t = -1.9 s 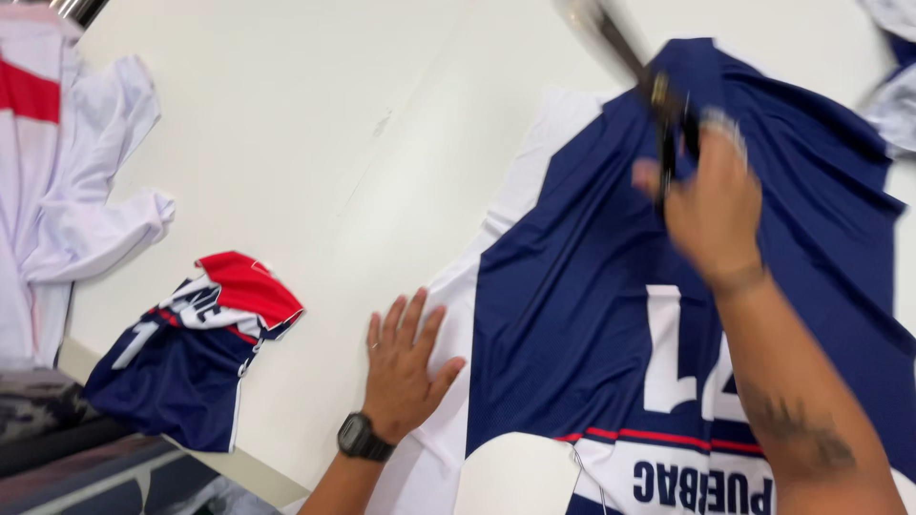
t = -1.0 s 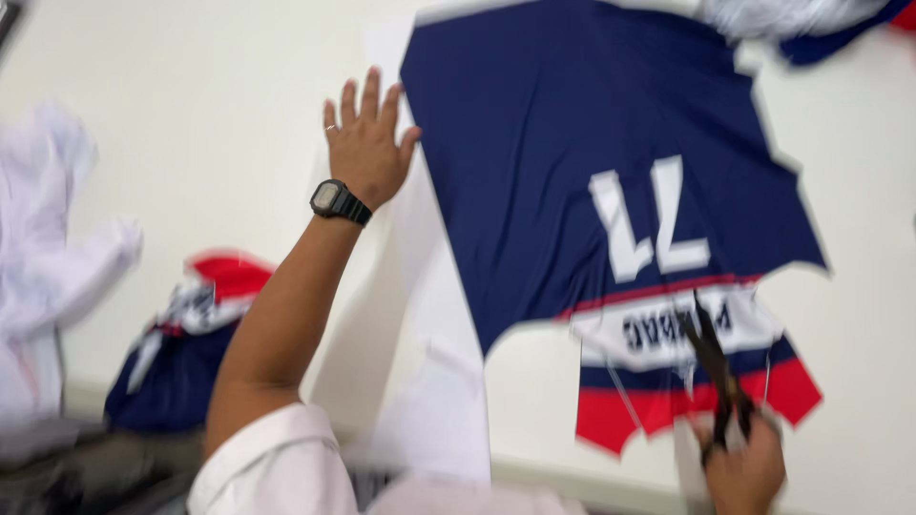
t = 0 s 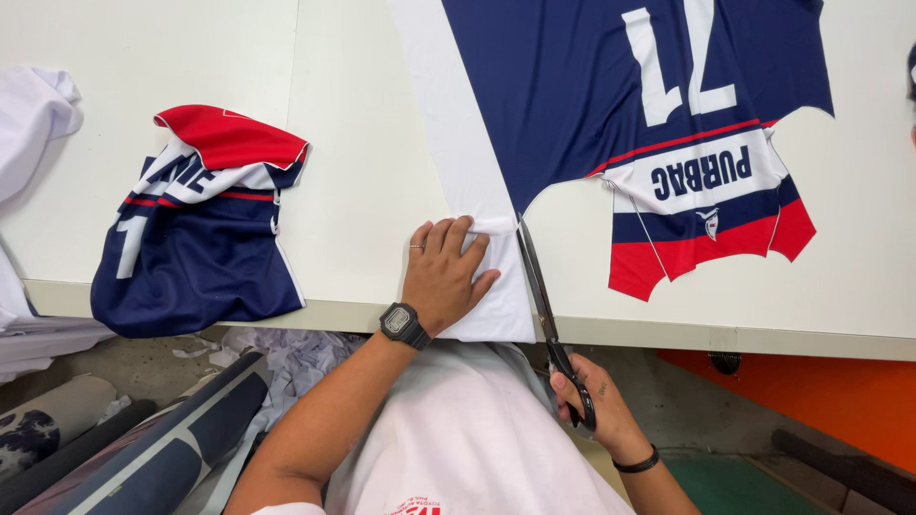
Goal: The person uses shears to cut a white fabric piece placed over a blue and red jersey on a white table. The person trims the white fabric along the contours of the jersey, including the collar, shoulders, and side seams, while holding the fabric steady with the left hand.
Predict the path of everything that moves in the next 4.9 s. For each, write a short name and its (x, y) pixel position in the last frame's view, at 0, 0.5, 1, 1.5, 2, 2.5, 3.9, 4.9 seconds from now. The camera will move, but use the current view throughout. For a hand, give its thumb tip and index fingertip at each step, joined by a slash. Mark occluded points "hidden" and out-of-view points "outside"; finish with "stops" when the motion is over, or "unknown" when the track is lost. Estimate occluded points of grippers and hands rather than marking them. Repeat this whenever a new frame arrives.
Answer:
black-handled shears: (552, 340) (547, 337) (546, 336) (549, 314) (547, 289) (544, 280) (533, 243) (530, 226)
white fabric strip: (472, 179) (465, 175) (469, 176) (463, 168) (457, 162) (451, 156) (424, 122) (424, 122)
left hand: (493, 274)/(482, 239) (494, 271)/(481, 236) (494, 270)/(483, 236) (494, 268)/(484, 235) (497, 267)/(485, 235) (494, 264)/(482, 231) (473, 194)/(443, 134) (472, 193)/(441, 134)
right hand: (549, 373)/(552, 384) (540, 368)/(552, 383) (545, 366)/(551, 385) (543, 343)/(554, 362) (548, 319)/(557, 341) (544, 310)/(557, 333) (540, 272)/(546, 299) (534, 254)/(543, 283)

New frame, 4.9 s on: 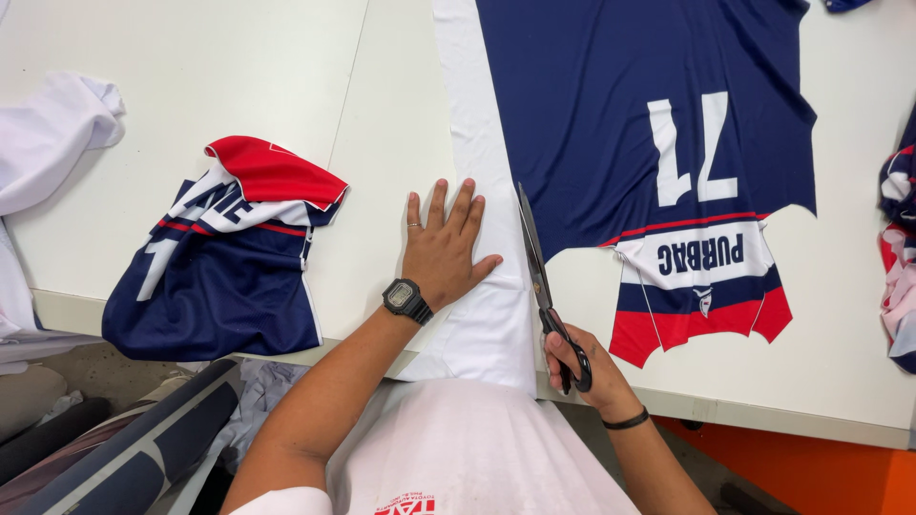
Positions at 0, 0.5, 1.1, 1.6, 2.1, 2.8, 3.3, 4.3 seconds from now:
black-handled shears: (545, 300) (537, 274) (531, 253) (525, 228) (511, 199) (507, 185) (501, 146) (481, 90)
left hand: (496, 259)/(476, 198) (495, 257)/(477, 194) (494, 251)/(475, 187) (491, 242)/(471, 179) (471, 150)/(446, 85) (469, 136)/(443, 66) (465, 131)/(439, 60) (456, 112)/(426, 38)
right hand: (548, 330)/(548, 355) (540, 302)/(541, 329) (537, 281)/(535, 309) (521, 256)/(527, 283) (520, 223)/(516, 256) (504, 212)/(510, 241) (508, 167)/(506, 201) (478, 113)/(492, 150)

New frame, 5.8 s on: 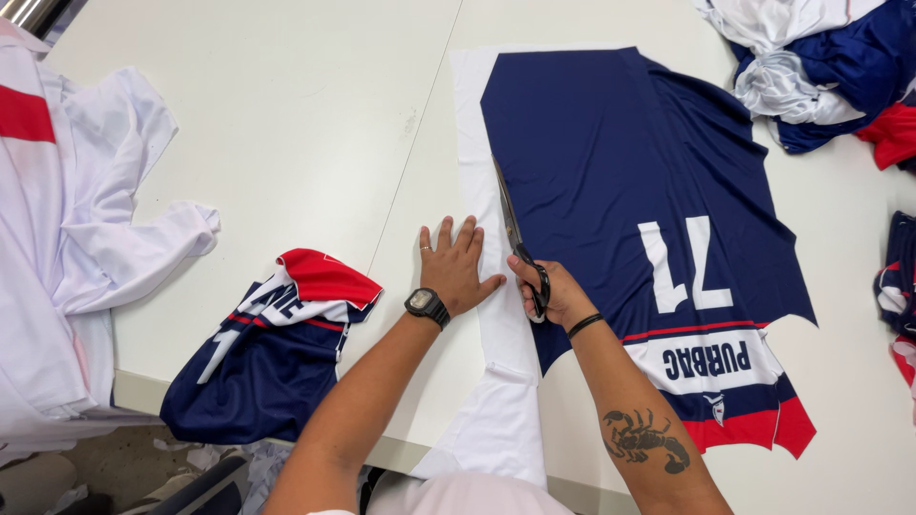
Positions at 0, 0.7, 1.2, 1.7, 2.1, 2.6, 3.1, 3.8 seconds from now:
black-handled shears: (517, 243) (515, 210) (511, 200) (506, 176) (505, 170) (504, 171) (592, 383) (601, 490)
navy number 71 jersey panel: (651, 236) (651, 236) (651, 236) (651, 236) (651, 236) (651, 236) (727, 328) (825, 475)
white fabric strip: (501, 308) (501, 308) (501, 308) (501, 308) (501, 308) (501, 308) (540, 402) outside
left hand: (498, 277)/(476, 232) (488, 194)/(471, 150) (486, 190)/(469, 148) (485, 189)/(467, 145) (484, 192)/(466, 149) (483, 192)/(467, 148) (506, 323)/(506, 274) (486, 345)/(491, 326)
right hand: (509, 253)/(521, 280) (513, 216)/(516, 251) (508, 205)/(513, 240) (503, 182)/(508, 217) (503, 172)/(508, 209) (502, 173)/(510, 206) (578, 423)/(611, 399) outside

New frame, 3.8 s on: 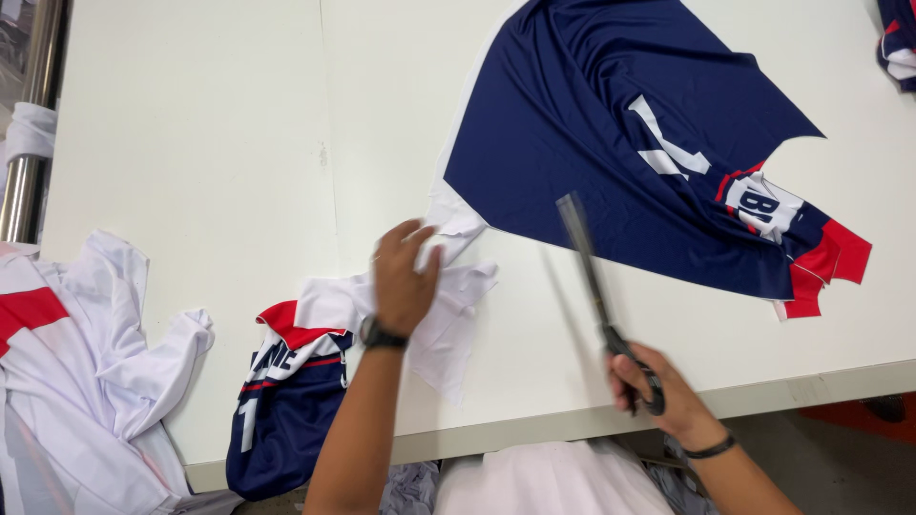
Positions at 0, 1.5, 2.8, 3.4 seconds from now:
black-handled shears: (607, 326) (556, 302) (530, 277) (508, 252)
navy number 71 jersey panel: (651, 143) (630, 165) stops
white fabric strip: (441, 272) (433, 300) (427, 295) (423, 297)
left hand: (437, 252)/(432, 233) (475, 248)/(470, 237) (471, 246)/(464, 236) (467, 248)/(460, 238)
right hand: (619, 355)/(610, 368) (556, 323)/(575, 347) (531, 297)/(552, 322) (516, 272)/(536, 298)

